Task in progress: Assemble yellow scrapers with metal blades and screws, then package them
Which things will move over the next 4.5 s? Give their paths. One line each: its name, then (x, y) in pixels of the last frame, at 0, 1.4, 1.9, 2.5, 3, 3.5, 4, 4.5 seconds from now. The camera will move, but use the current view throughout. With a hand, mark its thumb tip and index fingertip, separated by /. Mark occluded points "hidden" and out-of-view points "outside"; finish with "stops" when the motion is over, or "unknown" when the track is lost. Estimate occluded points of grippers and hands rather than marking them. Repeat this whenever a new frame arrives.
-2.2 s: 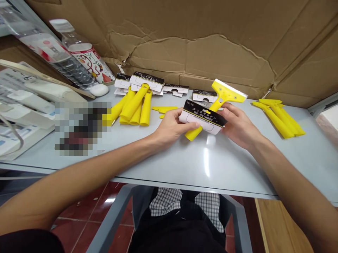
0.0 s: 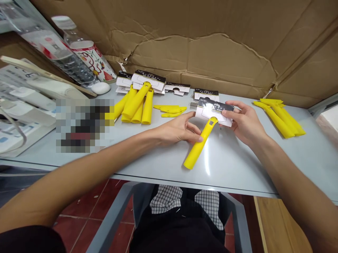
yellow scraper with metal blade: (205, 135) (204, 144) (204, 143) (202, 142) (205, 142) stops
black and white cardboard sleeve: (214, 112) (199, 119) (202, 120) (203, 119) (211, 123) (212, 124) (207, 123) (205, 121)
left hand: (205, 142)/(206, 118) (193, 119)/(194, 115) (197, 126)/(195, 121) (188, 133)/(188, 122) (193, 148)/(193, 132) (193, 150)/(196, 139) (198, 146)/(204, 132) (196, 145)/(194, 132)
right hand: (219, 112)/(225, 104) (201, 146)/(199, 135) (200, 143)/(201, 135) (212, 139)/(208, 134) (211, 154)/(212, 137) (213, 155)/(208, 136) (215, 157)/(199, 144) (215, 155)/(210, 139)

